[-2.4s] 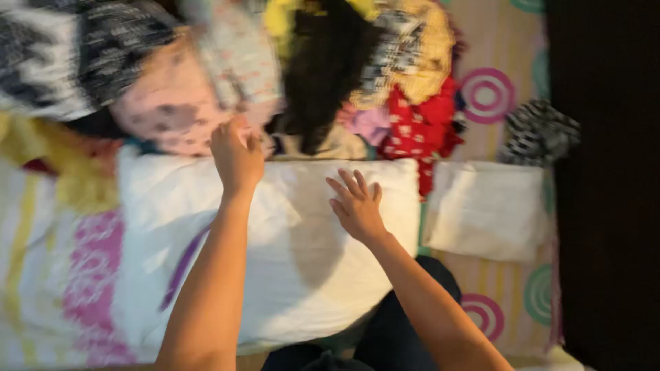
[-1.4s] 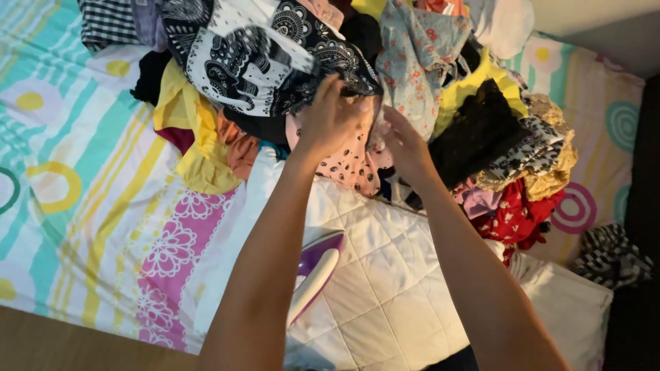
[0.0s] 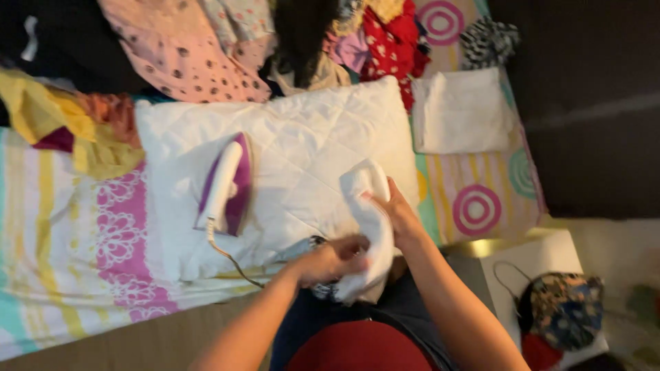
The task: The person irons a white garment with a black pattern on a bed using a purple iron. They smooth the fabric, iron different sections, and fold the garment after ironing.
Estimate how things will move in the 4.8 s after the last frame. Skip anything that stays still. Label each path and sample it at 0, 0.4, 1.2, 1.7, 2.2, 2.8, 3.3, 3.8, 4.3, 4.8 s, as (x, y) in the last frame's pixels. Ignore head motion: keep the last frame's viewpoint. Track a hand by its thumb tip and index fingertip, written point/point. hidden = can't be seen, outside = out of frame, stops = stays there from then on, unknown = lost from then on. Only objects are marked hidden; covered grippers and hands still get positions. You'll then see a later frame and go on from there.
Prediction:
white pants with black elephant pattern: (366, 237) (368, 231) (374, 300) (386, 271) (367, 265) (406, 263) (396, 218) (392, 78) (316, 124) (299, 121)
left hand: (367, 266)/(378, 253) (365, 235)/(362, 213) (353, 305)/(352, 285) (412, 298)/(396, 241) (324, 210)/(323, 192) (334, 262)/(328, 253) (329, 236)/(352, 238) (243, 31)/(282, 39) (226, 164)/(223, 145) (224, 185)/(218, 165)
right hand: (366, 195)/(369, 177) (393, 227)/(395, 193) (406, 310)/(391, 275) (415, 251)/(399, 252) (414, 301)/(416, 294) (482, 262)/(459, 238) (455, 238)/(448, 214) (516, 146)/(501, 108) (437, 145)/(430, 147) (440, 101)/(436, 88)

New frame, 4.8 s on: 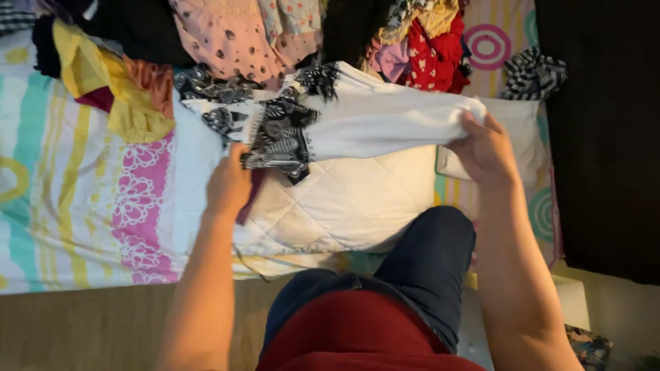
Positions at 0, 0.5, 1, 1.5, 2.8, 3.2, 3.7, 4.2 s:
white pants with black elephant pattern: (325, 118) (324, 143) (328, 166) (324, 132) (320, 148) (324, 142) (308, 138) (308, 138)
purple and white iron: (251, 194) (214, 218) (312, 136) (306, 166) (354, 200) (282, 172) (198, 185) (192, 185)
left hand: (245, 170)/(242, 150) (218, 201)/(204, 169) (339, 163)/(342, 130) (336, 170)/(331, 150) (374, 225)/(388, 202) (302, 166)/(289, 143) (198, 176)/(168, 158) (204, 184)/(157, 166)
right hand: (466, 116)/(463, 103) (417, 199)/(419, 189) (410, 196)/(419, 176) (423, 207)/(414, 176) (423, 192)/(435, 149) (412, 192)/(419, 161) (343, 199)/(345, 171) (316, 147)/(310, 132)

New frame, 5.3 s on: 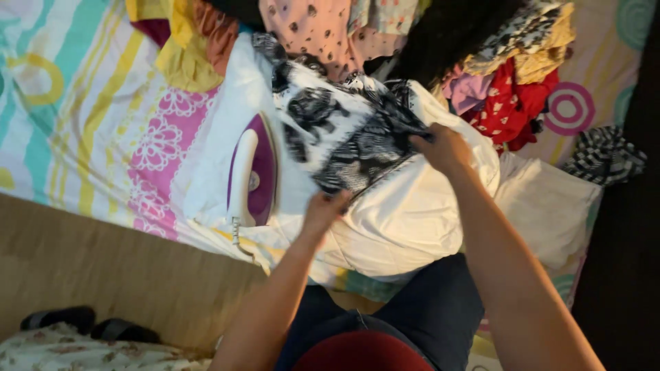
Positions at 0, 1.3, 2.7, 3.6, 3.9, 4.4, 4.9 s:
white pants with black elephant pattern: (366, 155) (432, 184) (403, 191) (412, 185) (408, 192) (395, 193) (408, 169)
left hand: (346, 193)/(346, 196) (380, 185)/(416, 173) (336, 161)/(339, 143) (325, 179)/(313, 135) (298, 181)/(319, 153) (294, 209)/(293, 208) (315, 219)/(296, 210)
right hand: (413, 139)/(428, 136) (425, 211)/(422, 203) (472, 194)/(477, 181) (426, 253)/(411, 232) (437, 262)/(413, 237) (435, 266)/(414, 238) (392, 186)/(392, 170)

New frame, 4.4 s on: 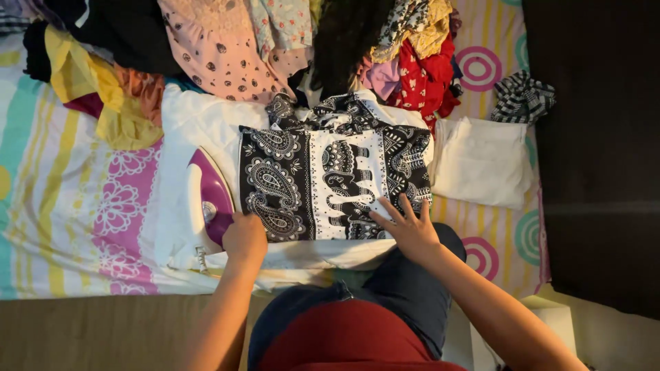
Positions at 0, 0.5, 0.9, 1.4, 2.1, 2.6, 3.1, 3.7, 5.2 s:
white pants with black elephant pattern: (335, 177) (335, 147) (333, 132) (325, 121) (345, 189) stops
purple and white iron: (209, 201) (209, 201) (209, 201) (209, 201) (253, 169) (254, 184) (267, 186) (310, 185) (263, 217)
left hand: (254, 225)/(253, 225) (279, 229)/(259, 226) (284, 219)/(266, 225) (264, 208)/(249, 198) (270, 167)/(250, 138) (289, 184)/(279, 163) (303, 181)/(293, 163) (341, 182)/(336, 161) (276, 202)/(263, 180)
right hand: (398, 231)/(371, 213) (332, 172)/(328, 159) (273, 126)/(274, 112) (275, 171)/(260, 151) (360, 236)/(354, 206) (372, 256)/(364, 227) (371, 256)/(362, 228) (375, 260)/(361, 233) (364, 238)/(354, 208)

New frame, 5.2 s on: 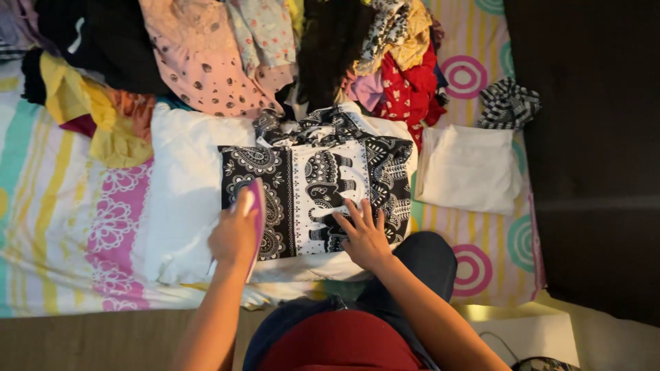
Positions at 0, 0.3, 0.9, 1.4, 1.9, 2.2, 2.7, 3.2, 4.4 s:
purple and white iron: (245, 225) (217, 227) (305, 227) (233, 220) (281, 230) (228, 200) (239, 246) (242, 205) (273, 196)
left hand: (257, 210)/(244, 189) (222, 208)/(198, 189) (325, 246)/(339, 224) (247, 204)/(228, 187) (290, 222)/(298, 200) (237, 187)/(239, 167) (260, 233)/(259, 209) (265, 203)/(264, 176) (296, 190)/(297, 168)
right hand: (347, 243)/(336, 214) (349, 249)/(337, 216) (369, 241)/(368, 205) (361, 252)/(346, 224) (351, 242)/(337, 214) (347, 246)/(336, 214) (336, 249)/(337, 213) (338, 250)/(339, 214) (341, 254)/(345, 213)

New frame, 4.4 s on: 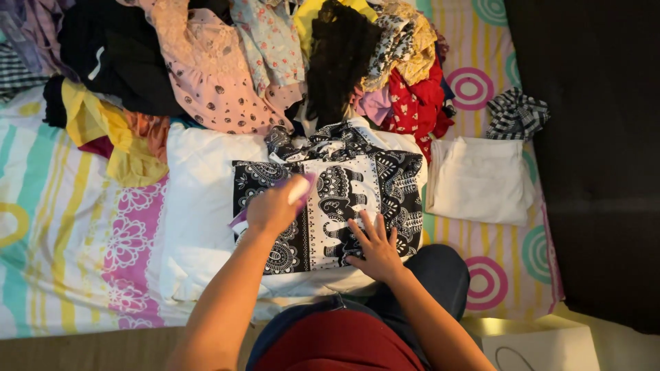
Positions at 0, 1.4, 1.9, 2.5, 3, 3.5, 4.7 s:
white pants with black elephant pattern: (332, 204) (332, 204) (328, 193) (315, 178) (327, 182) (342, 191) (348, 206)
purple and white iron: (278, 201) (204, 197) (224, 162) stops
left hand: (301, 198)/(301, 177) (215, 185)/(200, 164) (304, 272)/(308, 237) (197, 214)/(196, 190) (218, 225)/(229, 214) (251, 275)/(254, 269) (266, 224)/(268, 219)
right hand: (347, 260)/(350, 220) (360, 251)/(364, 217) (375, 243)/(372, 230) (339, 246)/(338, 226) (413, 224)/(410, 232) (471, 212)/(471, 212) (408, 200)/(412, 192)

